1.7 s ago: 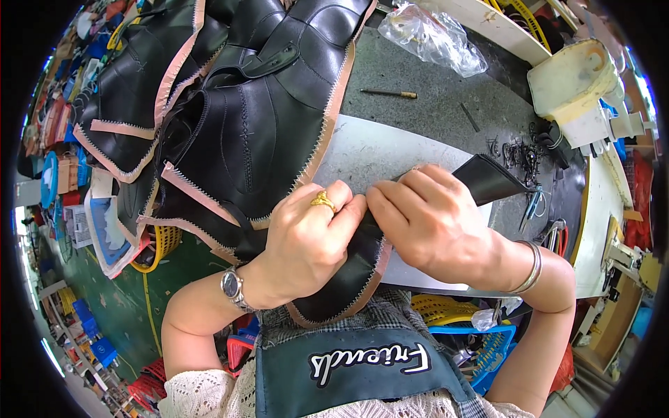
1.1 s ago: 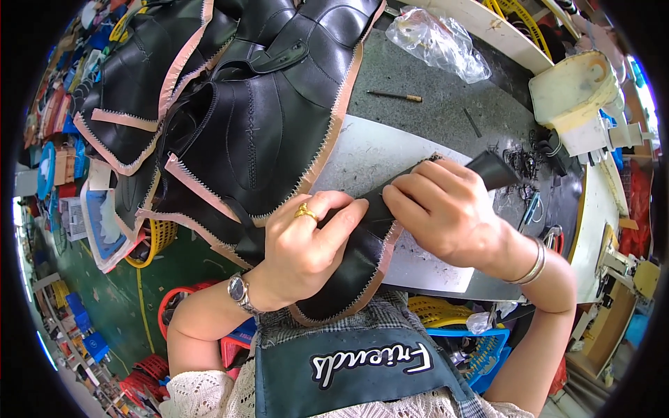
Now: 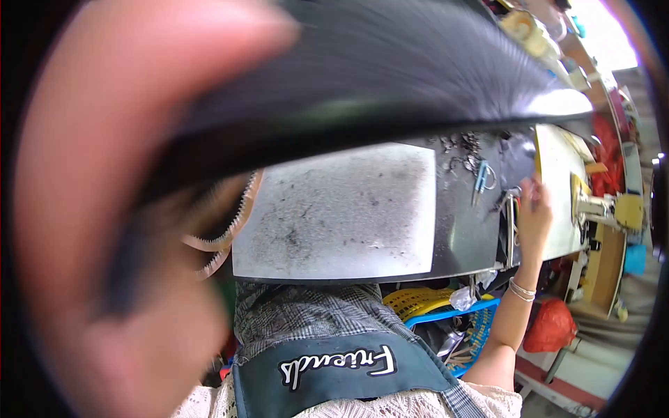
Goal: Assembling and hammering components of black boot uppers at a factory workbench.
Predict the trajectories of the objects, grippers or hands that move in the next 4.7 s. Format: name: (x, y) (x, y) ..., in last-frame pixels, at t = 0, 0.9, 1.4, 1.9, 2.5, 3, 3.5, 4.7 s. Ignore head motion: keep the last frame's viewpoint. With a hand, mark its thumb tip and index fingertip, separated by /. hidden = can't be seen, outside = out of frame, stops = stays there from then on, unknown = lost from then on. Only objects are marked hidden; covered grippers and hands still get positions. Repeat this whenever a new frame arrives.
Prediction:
black boot upper with tan trim: (355, 84) (309, 221) (308, 219) (305, 215) (309, 219) (305, 213) (303, 212) (106, 53)
metal hammer: (512, 222) (412, 281) (398, 289) (369, 286) (408, 264) (397, 273) (383, 268) (522, 213)
left hand: (136, 163)/(141, 114) (329, 272)/(353, 256) (335, 270)/(350, 251) (338, 268)/(341, 254) (331, 268)/(344, 251) (327, 269)/(340, 253) (332, 270)/(336, 257) unknown
right hand: (520, 192)/(535, 178) (417, 306)/(425, 287) (412, 302)/(422, 291) (428, 286)/(434, 279) (422, 283)/(433, 268) (407, 288)/(416, 281) (408, 285)/(420, 277) (511, 212)/(519, 204)

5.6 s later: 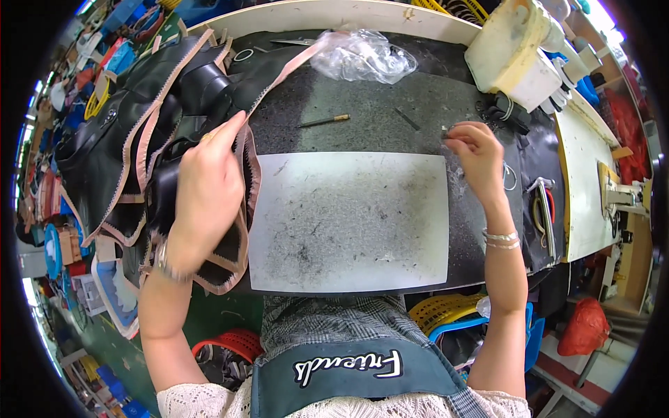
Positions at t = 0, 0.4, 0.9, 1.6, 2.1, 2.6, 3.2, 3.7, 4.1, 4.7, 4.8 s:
black boot upper with tan trim: (235, 115) (303, 235) (309, 235) (316, 230) (318, 229) (328, 230) (330, 229) (339, 241) (339, 256) stops
small metal buckle: (445, 134) (423, 189) (308, 260) (310, 257) (316, 256) (325, 257) (323, 256) hidden hidden hidden hidden
left hand: (230, 159)/(248, 125) (261, 221)/(252, 186) (287, 267)/(292, 256) (305, 265)/(299, 256) (308, 266)/(299, 255) (312, 269)/(310, 252) (315, 268)/(311, 257) (311, 275)/(318, 258) (317, 271)/(320, 254) (313, 278)/(322, 257) (309, 274)/(324, 256)
right hand: (455, 141)/(453, 134) (438, 193)/(428, 183) (327, 256)/(329, 248) (327, 255)/(327, 244) (326, 255)/(335, 241) (331, 256)/(347, 239) (335, 254)/(334, 236) (353, 258)/(330, 241) (355, 265)/(354, 256) (355, 263)/(348, 246) (354, 261)/(343, 242)

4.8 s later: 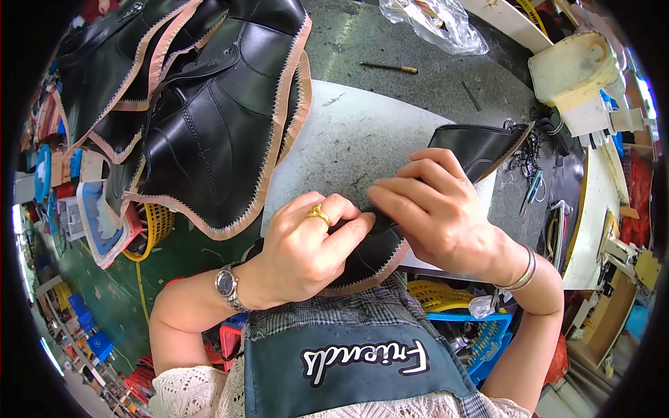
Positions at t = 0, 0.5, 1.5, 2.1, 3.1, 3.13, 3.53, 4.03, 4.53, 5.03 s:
black boot upper with tan trim: (385, 222) (382, 225) (373, 229) (368, 228) (319, 179) (321, 179) (311, 172) (307, 177) (309, 175) (244, 121)
metal hammer: (559, 227) (559, 227) (559, 227) (559, 227) (565, 219) (571, 220) (433, 248) (411, 275) (434, 245) (587, 192)
left hand: (340, 233)/(367, 217) (343, 227)/(364, 218) (342, 236)/(351, 227) (335, 226)/(345, 220) (329, 250)/(356, 223) (328, 253)/(357, 224) (330, 247)/(346, 229) (335, 250)/(342, 231) (330, 252)/(343, 233) unknown
right hand: (398, 230)/(395, 206) (403, 229)/(399, 203) (380, 237)/(369, 213) (372, 231)/(359, 206) (568, 220)/(571, 223) (573, 220)/(573, 225) (430, 269)/(439, 256) (420, 269)/(433, 264) (443, 262)/(449, 247) (566, 201)/(566, 214)

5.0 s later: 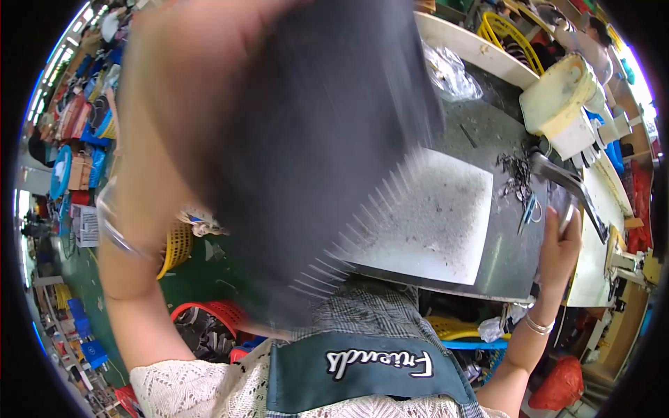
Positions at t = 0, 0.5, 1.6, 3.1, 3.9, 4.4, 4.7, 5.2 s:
black boot upper with tan trim: (314, 146) (183, 97) (164, 112) stops
black boot upper with tan trim: (282, 98) (282, 98) (384, 131) (366, 206) (367, 202) (365, 204) (367, 204) (378, 204)
metal hammer: (567, 193) (562, 246) (555, 249) stops
small metal buckle: hidden hidden (515, 183) (344, 238) (357, 234) stops
left hand: (270, 34)/outside (189, 83)/(193, 54) (330, 113)/(337, 96) (327, 251)/(334, 239) (346, 248)/(334, 238) (346, 241)/(342, 234) (352, 225)/(351, 207) (349, 234)/(359, 220)
right hand: (552, 208)/(554, 220) (558, 255)/(567, 248) (521, 179)/(522, 175) (369, 238)/(366, 229) (368, 236)/(376, 222) (366, 238)/(377, 220) (365, 239)/(379, 221) (368, 239)/(384, 221)

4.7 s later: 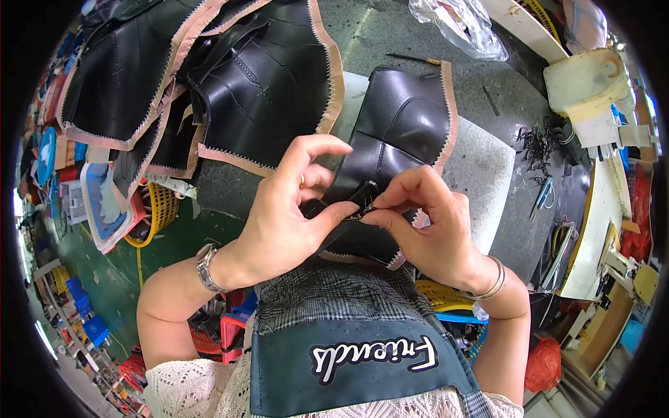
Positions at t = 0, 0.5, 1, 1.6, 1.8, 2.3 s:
black boot upper with tan trim: (376, 169) (388, 171) (386, 174) (386, 171) (386, 171) (390, 181)
left hand: (357, 198)/(359, 176) (352, 207)/(367, 191) (354, 216)/(351, 182) (351, 227)/(352, 206) (357, 227)/(357, 204) (350, 218)/(349, 203)
right hand: (371, 215)/(392, 197) (375, 214)/(398, 196) (380, 211)/(409, 196) (376, 213)/(391, 188) (377, 211)/(394, 189) (394, 193)/(396, 172)

